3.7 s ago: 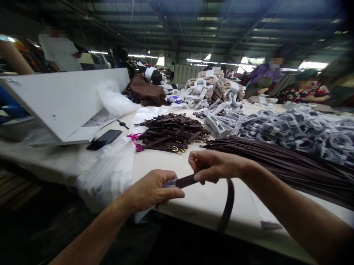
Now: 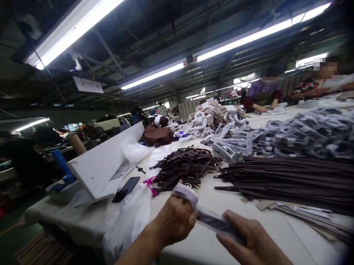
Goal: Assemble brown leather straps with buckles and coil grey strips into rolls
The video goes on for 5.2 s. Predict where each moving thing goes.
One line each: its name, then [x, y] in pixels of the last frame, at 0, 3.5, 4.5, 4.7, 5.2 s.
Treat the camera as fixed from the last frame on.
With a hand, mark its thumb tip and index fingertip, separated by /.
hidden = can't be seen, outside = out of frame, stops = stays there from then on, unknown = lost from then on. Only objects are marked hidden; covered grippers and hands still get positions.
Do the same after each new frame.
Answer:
brown strap in translucent grey sleeve: [204, 215] [196, 229] [189, 226] [196, 232] [218, 249]
left hand: [198, 213]/[198, 203] [175, 233]/outside [178, 206]/[189, 209] [199, 221]/[206, 231] outside
right hand: [219, 231]/[229, 238] [232, 200]/[228, 202] outside [200, 263]/outside outside

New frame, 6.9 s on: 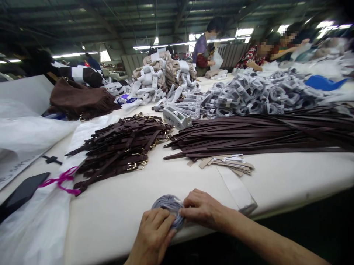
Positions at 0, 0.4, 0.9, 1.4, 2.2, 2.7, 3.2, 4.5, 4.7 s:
brown strap in translucent grey sleeve: [168, 208] [169, 206] [161, 196] [138, 203] [136, 214] [148, 215] [148, 207] [156, 208] [155, 208]
tan and white paper strip: hidden hidden [216, 144] [176, 189] [158, 213] [154, 209] [158, 225] [166, 211] [164, 211]
left hand: [173, 228]/[178, 219] [174, 222]/[176, 214] [164, 213]/[163, 203] [135, 211]/[139, 201] [123, 216]/[128, 206] [133, 216]/[137, 203] [149, 218]/[152, 210] [166, 221]/[158, 196] [165, 222]/[157, 203]
right hand: [185, 216]/[182, 216] [203, 171]/[197, 169] [223, 137]/[216, 133] [187, 196]/[178, 186] [178, 214]/[168, 213] [172, 210]/[163, 211] [167, 231]/[159, 225] [172, 211]/[167, 212] [171, 210]/[170, 214]

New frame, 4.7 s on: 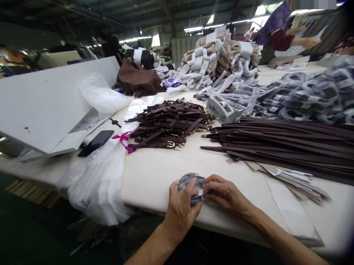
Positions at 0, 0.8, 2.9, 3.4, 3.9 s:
left hand: [198, 202]/[198, 182] [199, 199]/[202, 193] unknown
right hand: [207, 195]/[205, 197] [203, 192]/[203, 196] [235, 102]/[235, 103] [246, 112]/[247, 115] [220, 144]/[224, 151]

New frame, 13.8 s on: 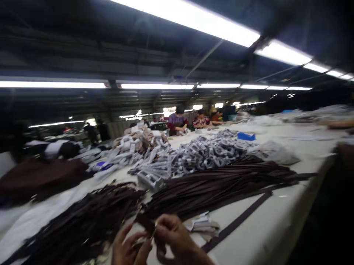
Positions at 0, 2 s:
long brown leather strap: [235, 223] [198, 261]
short brown strap with gold buckle: [148, 237] outside
left hand: [153, 221]/[151, 214] outside
right hand: [154, 227]/[152, 238] [166, 236]/[158, 244]

